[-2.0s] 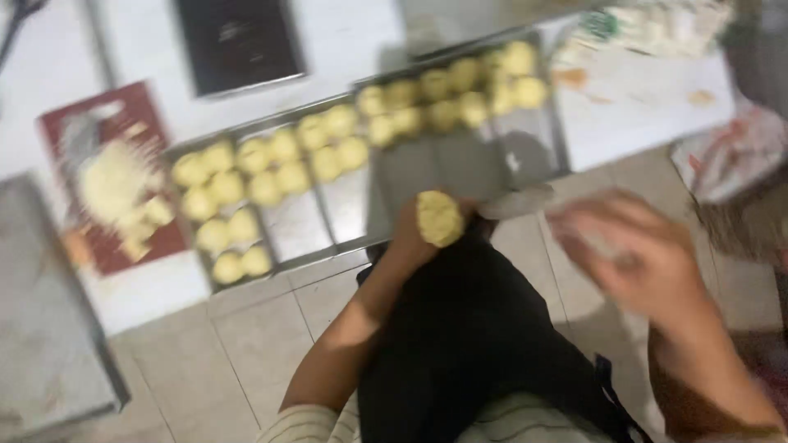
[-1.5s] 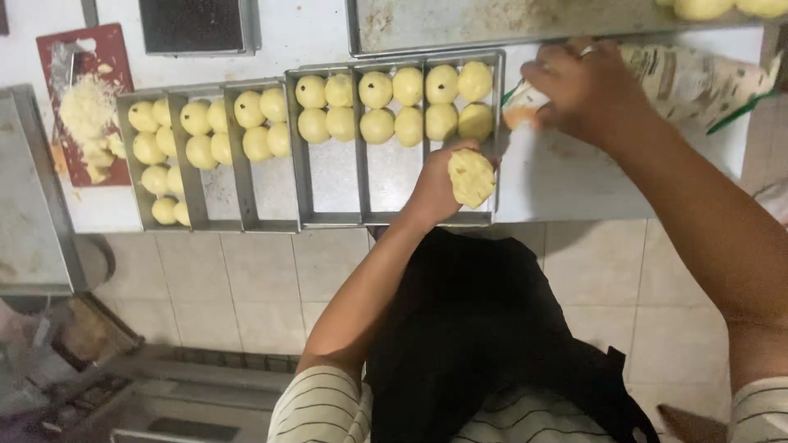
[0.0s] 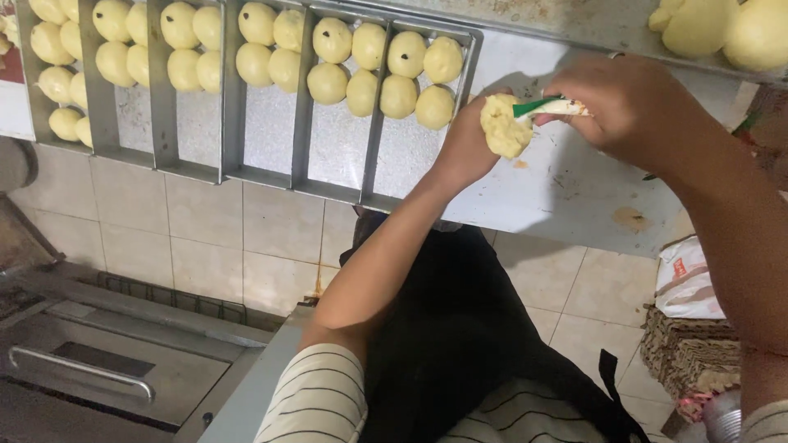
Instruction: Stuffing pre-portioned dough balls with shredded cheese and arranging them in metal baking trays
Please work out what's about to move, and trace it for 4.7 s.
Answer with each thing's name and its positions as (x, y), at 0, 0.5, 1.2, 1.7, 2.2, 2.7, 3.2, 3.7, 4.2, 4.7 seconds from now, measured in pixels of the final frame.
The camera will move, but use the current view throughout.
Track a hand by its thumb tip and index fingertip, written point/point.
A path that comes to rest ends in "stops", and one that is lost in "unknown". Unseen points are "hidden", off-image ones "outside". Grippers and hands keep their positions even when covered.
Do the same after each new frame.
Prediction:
yellow dough piece: (505, 124) (506, 119) (509, 118) (504, 122) (504, 121) (502, 122) (496, 117) (480, 112) (468, 111) (472, 115)
white and green squeeze pouch: (634, 126) (628, 123) (628, 119) (612, 123) (607, 123) (602, 122) (604, 115) (599, 115) (600, 111) (609, 112)
left hand: (523, 124)/(509, 128) (527, 121)/(512, 123) (531, 110)/(512, 126) (523, 124)/(516, 122) (525, 120)/(507, 126) (525, 118)/(508, 126) (512, 115)/(496, 123) (512, 115)/(503, 109) (498, 106)/(490, 102) (500, 103)/(494, 109)
right hand: (542, 119)/(538, 99) (547, 110)/(543, 95) (546, 98)/(544, 91) (558, 96)/(544, 99) (546, 103)/(543, 88) (539, 108)/(533, 95) (548, 107)/(536, 94) (518, 101)/(516, 97) (531, 96)/(535, 82) (545, 109)/(543, 93)

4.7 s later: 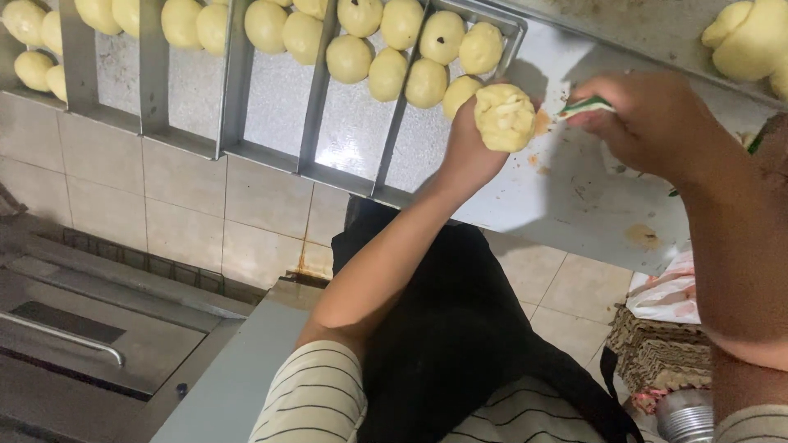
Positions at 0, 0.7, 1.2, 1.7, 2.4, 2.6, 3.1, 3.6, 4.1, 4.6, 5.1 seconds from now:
yellow dough piece: (504, 117) (518, 121) (533, 117) (527, 122) (164, 207) (40, 213) outside outside outside outside outside
white and green squeeze pouch: (650, 133) (665, 136) (667, 135) (677, 135) hidden hidden hidden hidden hidden hidden hidden
left hand: (536, 108)/(527, 113) (547, 121)/(544, 114) (563, 115)/(554, 116) (573, 99)/(530, 119) (186, 169)/(168, 190) (55, 171)/(48, 206) outside outside outside outside outside
right hand: (578, 118)/(577, 99) (618, 98)/(612, 100) (584, 114)/(580, 104) (588, 110)/(597, 111) (467, 83)/(461, 46) outside outside outside outside outside outside

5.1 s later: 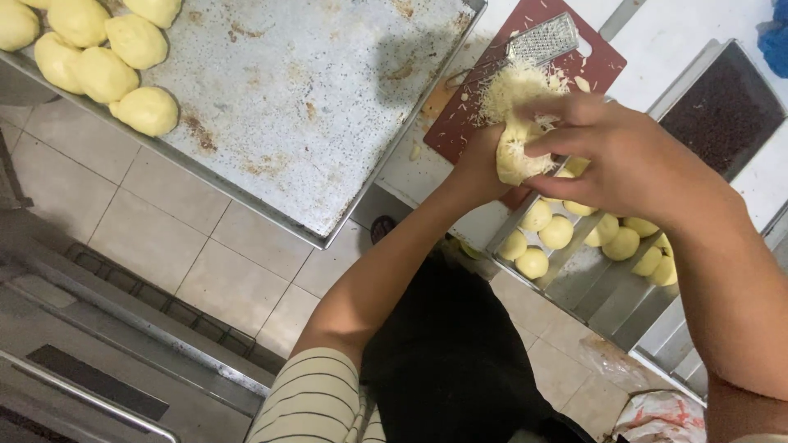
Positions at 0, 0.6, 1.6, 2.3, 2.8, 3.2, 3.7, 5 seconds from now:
yellow dough piece: (521, 153) (545, 128) (536, 97) (553, 97) (549, 109) (561, 106) (559, 110) (542, 112)
left hand: (538, 168)/(530, 155) (541, 145)/(548, 128) (534, 94)/(540, 91) (546, 99)/(556, 90) (558, 112)/(553, 95) (543, 125)/(541, 96) (557, 108)/(559, 108) (531, 81)/(566, 89)
right hand: (536, 185)/(531, 156) (568, 134)/(568, 122) (576, 130)/(574, 65) (569, 98)/(575, 85) (546, 135)/(540, 88) (565, 119)/(568, 92) (565, 146)/(578, 74) (519, 160)/(557, 102)

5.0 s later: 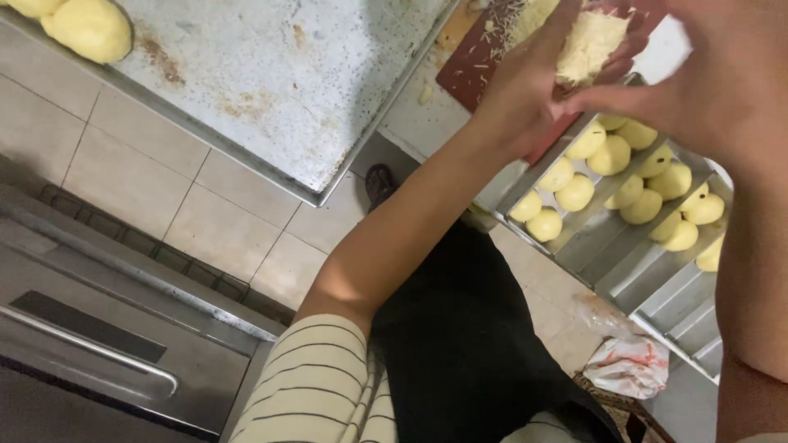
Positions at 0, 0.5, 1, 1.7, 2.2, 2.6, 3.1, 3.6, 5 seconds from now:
yellow dough piece: (589, 47) (563, 46) (547, 75) (542, 78) (544, 79) (541, 74) (552, 83) (542, 74) (533, 82)
left hand: (585, 1)/(622, 15) (530, 2)/(574, 17) (530, 26)/(563, 38) (518, 23)/(581, 35) (528, 23)/(573, 42) (516, 20)/(575, 34) outside/(604, 51) (531, 23)/(584, 51) (508, 35)/(571, 40)
right hand: (554, 109)/(613, 33) (582, 37)/(584, 33) (549, 123)/(547, 23) (562, 97)/(585, 45) (567, 85)/(545, 85) (579, 79)/(557, 64) (582, 84)/(552, 66) (554, 102)/(562, 47) (582, 72)/(579, 65)

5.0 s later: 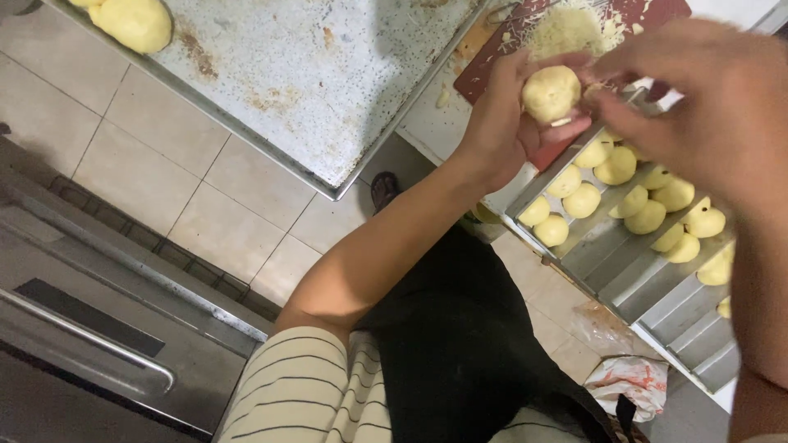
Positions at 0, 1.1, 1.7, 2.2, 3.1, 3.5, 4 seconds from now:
yellow dough piece: (550, 94) (556, 88) (573, 101) (564, 119) (523, 174) (506, 194) (513, 206)
left hand: (529, 49)/(587, 57) (527, 54)/(590, 45) (526, 56)/(586, 55) (547, 64)/(578, 85) (525, 155)/(536, 117) (478, 157)/(536, 143) (456, 149)/(516, 135)
right hand: (598, 84)/(595, 78) (596, 78)/(571, 76) (587, 89)/(586, 97) (570, 177)/(564, 86) (527, 208)/(514, 172) (542, 204)/(526, 190) (522, 213)/(536, 214)

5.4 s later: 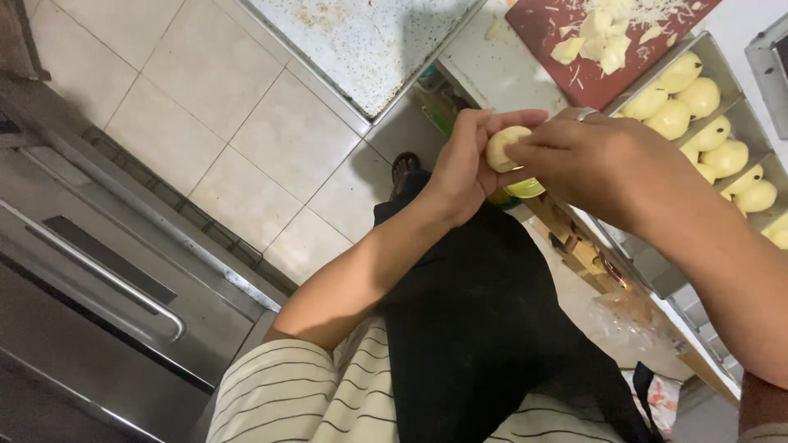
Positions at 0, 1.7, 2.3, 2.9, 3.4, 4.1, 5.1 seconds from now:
yellow dough piece: (510, 149) (497, 139) (503, 141) (500, 148) (503, 141) (507, 139) (498, 144)
left hand: (489, 113)/(545, 117) (480, 107)/(532, 111) (492, 95)/(534, 107) (497, 96)/(545, 112) (498, 98)/(523, 115) (499, 98)/(538, 113) (497, 82)/(558, 88)
right hand: (576, 158)/(545, 166) (523, 163)/(524, 130) (519, 138)/(496, 121) (529, 155)/(506, 151) (512, 172)/(497, 124) (527, 158)/(507, 136) (529, 174)/(519, 135)

